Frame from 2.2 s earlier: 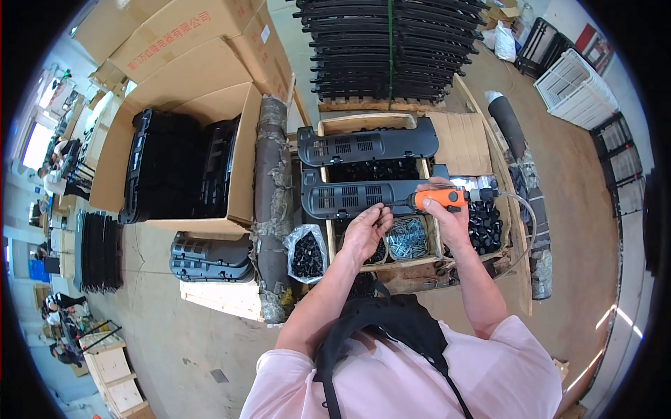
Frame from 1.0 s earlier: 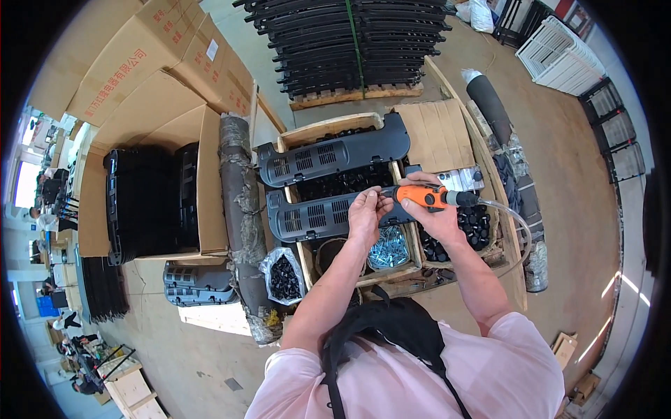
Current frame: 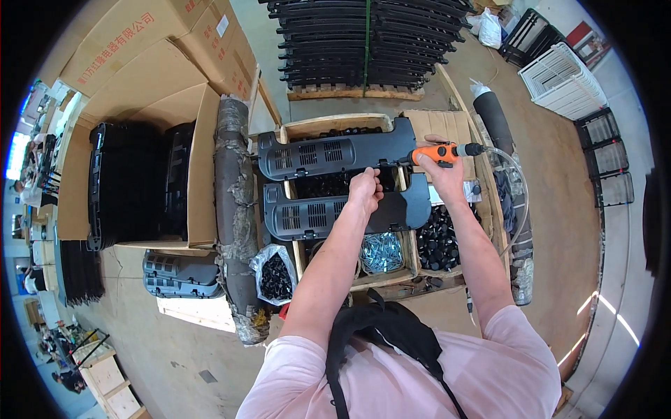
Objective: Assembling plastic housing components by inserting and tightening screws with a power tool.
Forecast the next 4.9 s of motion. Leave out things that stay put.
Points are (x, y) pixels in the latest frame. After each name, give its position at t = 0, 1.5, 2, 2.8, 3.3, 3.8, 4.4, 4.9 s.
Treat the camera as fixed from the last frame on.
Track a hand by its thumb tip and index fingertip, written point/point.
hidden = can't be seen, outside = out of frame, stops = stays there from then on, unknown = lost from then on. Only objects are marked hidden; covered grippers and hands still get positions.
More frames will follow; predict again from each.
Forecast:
orange pneumatic screwdriver: (437, 154) (432, 158) (434, 163) (427, 166) (428, 162) (419, 153) (405, 148) (406, 143)
left hand: (371, 166)/(379, 172) (372, 173)/(377, 177) (373, 171)/(379, 169) (369, 169)/(381, 168) (378, 170)/(388, 167) (357, 164)/(368, 173) stops
right hand: (420, 157)/(427, 140) (413, 164)/(419, 141) (418, 167)/(423, 146) (411, 169)/(418, 148) (412, 165)/(420, 144) (402, 159)/(408, 140) (388, 160)/(391, 145) (391, 157)/(392, 136)

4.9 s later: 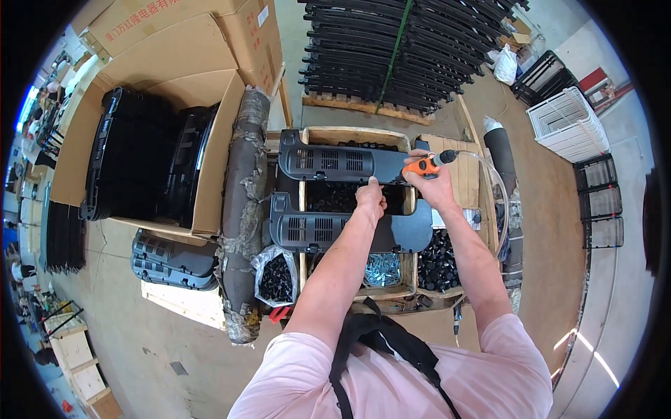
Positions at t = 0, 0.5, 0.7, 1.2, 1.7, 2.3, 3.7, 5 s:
orange pneumatic screwdriver: (424, 166) (419, 166) (403, 168) (392, 167) (391, 165) (392, 168) (366, 162) (369, 160)
left hand: (370, 176)/(381, 187) (359, 182)/(366, 187) (348, 183)/(355, 186) (341, 185)/(344, 181) (337, 180)/(343, 180) (338, 178)/(344, 180) (328, 182)/(329, 185) (324, 185)/(332, 182)
right hand: (407, 176)/(411, 157) (403, 171)/(407, 150) (389, 174)/(391, 152) (376, 174)/(379, 152) (374, 172)/(377, 151) (374, 173)/(379, 151) (349, 169)/(353, 148) (350, 170)/(353, 146)

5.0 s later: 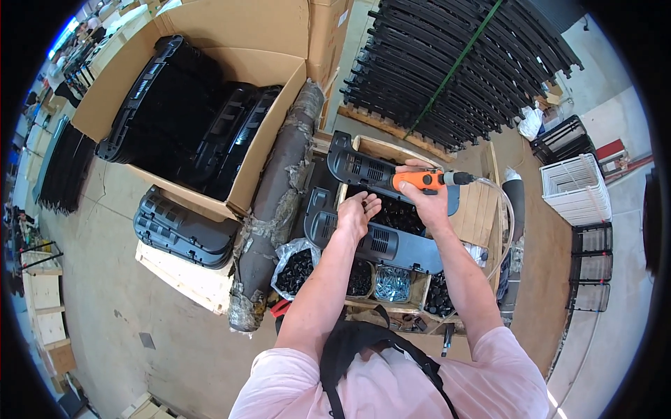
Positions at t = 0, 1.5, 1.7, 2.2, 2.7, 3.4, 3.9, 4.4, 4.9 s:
orange pneumatic screwdriver: (419, 180) (419, 183) (418, 181) (405, 187) (402, 177) (381, 171) (448, 203) (442, 325) (381, 327)
left hand: (359, 193)/(367, 192) (357, 186)/(367, 186) (357, 187)/(367, 183) (355, 190)/(366, 186) (362, 191)/(366, 192) (364, 181)/(371, 192) (355, 185)/(364, 194) (365, 283)/(366, 271) (360, 260)/(386, 216)
right hand: (401, 185)/(407, 164) (404, 183)/(411, 169) (404, 182)/(409, 167) (391, 189)/(400, 170) (384, 180)/(393, 162) (364, 181)/(367, 169) (429, 207)/(440, 179) (438, 326)/(438, 313) (381, 321)/(380, 319)

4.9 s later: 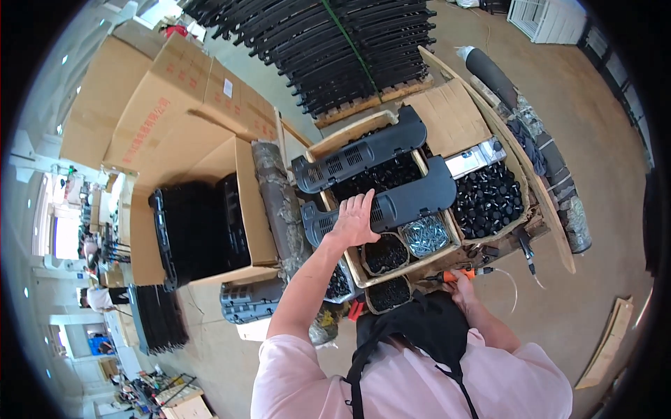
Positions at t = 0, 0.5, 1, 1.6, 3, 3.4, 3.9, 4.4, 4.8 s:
orange pneumatic screwdriver: (458, 274) (449, 267) (453, 265) (441, 271) stops
dark vented plastic housing panel: (382, 209) (357, 153) (357, 161) (308, 313) (256, 297) (247, 297) stops
dark vented plastic housing panel: (361, 153) (361, 153) (364, 163) (316, 311) (256, 304) (237, 312) hidden hidden hidden
left hand: (374, 237)/(366, 189) (351, 183)/(338, 143) (359, 182)/(348, 143) (322, 337)/(284, 311) (253, 308)/(243, 286) (216, 295)/(213, 290) (192, 257)/(188, 250) (172, 302)/(177, 293) (169, 293)/(177, 279)
right hand: (451, 270)/(451, 269) (443, 264)/(441, 265) (451, 261)/(448, 271) (444, 272)/(449, 274) (337, 357)/(343, 353) (309, 326)/(313, 320) (264, 315)/(270, 306) (203, 208)/(220, 207) (200, 199)/(212, 198)

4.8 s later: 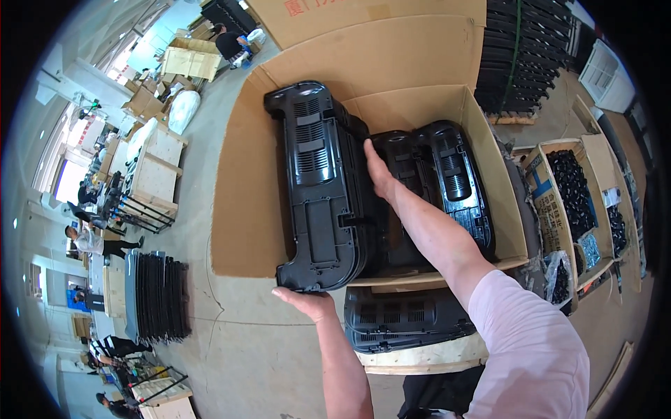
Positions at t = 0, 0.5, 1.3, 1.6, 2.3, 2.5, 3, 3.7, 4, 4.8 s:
glossy black vented housing panel: (405, 199) (405, 199) (409, 198) (413, 199) (413, 195) (411, 193) (446, 174) (617, 219) (626, 224) (617, 226)
small bunch of black housing panels: hidden hidden hidden hidden hidden hidden hidden (428, 192) (410, 194) (449, 194)
tall stack of black housing panels: (325, 189) (310, 187) (321, 193) (329, 189) (327, 186) (321, 191) (333, 183) stops
left hand: (271, 290)/(282, 264) (265, 301)/(275, 264) (263, 300)/(274, 269) (269, 297)/(288, 273) (272, 291)/(292, 280) (269, 294)/(282, 274) (284, 303)/(291, 286) (433, 190)/(408, 184) (419, 210)/(391, 201) (454, 195)/(450, 197)
right hand: (368, 142)/(366, 152) (349, 150)/(360, 155) (405, 180)/(413, 180) (411, 204)/(429, 202) (414, 196)/(415, 199) (411, 191)/(421, 190) (445, 171)/(445, 170) (625, 244)/(614, 226) (634, 262)/(623, 238) (624, 257)/(614, 238)

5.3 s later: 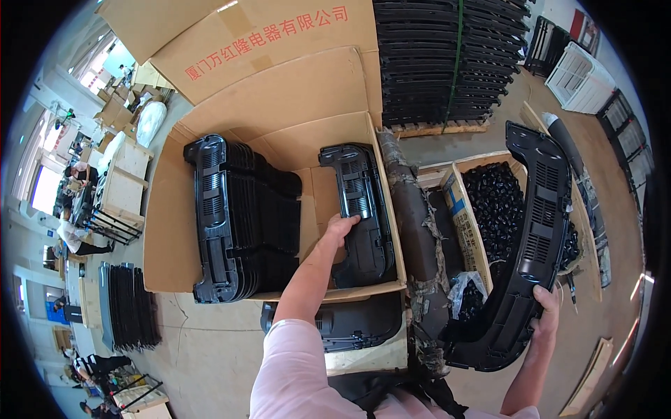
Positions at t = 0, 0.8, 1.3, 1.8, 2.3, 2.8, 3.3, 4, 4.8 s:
glossy black vented housing panel: (535, 251) (528, 246) (523, 244) (529, 246) (526, 242) (510, 230) (523, 242) (528, 250) (528, 253)
small bunch of black housing panels: (360, 214) (367, 211) (352, 206) (325, 220) (317, 222) (309, 218) (322, 218) stops
left hand: (360, 217)/(357, 216) (365, 214)/(359, 215) (351, 210)/(350, 207) (314, 226)/(302, 225) (321, 225)/(316, 224) (327, 224)/(312, 219) (340, 226)/(311, 205) (369, 212)/(344, 201) (358, 200)/(346, 187)
right hand: (539, 289)/(533, 266) (531, 282)/(525, 263) (527, 278)/(521, 261) (529, 278)/(525, 262) (532, 276)/(527, 261) (522, 266)/(517, 252) (529, 275)/(524, 260) (532, 286)/(528, 269) (531, 289)/(522, 270)

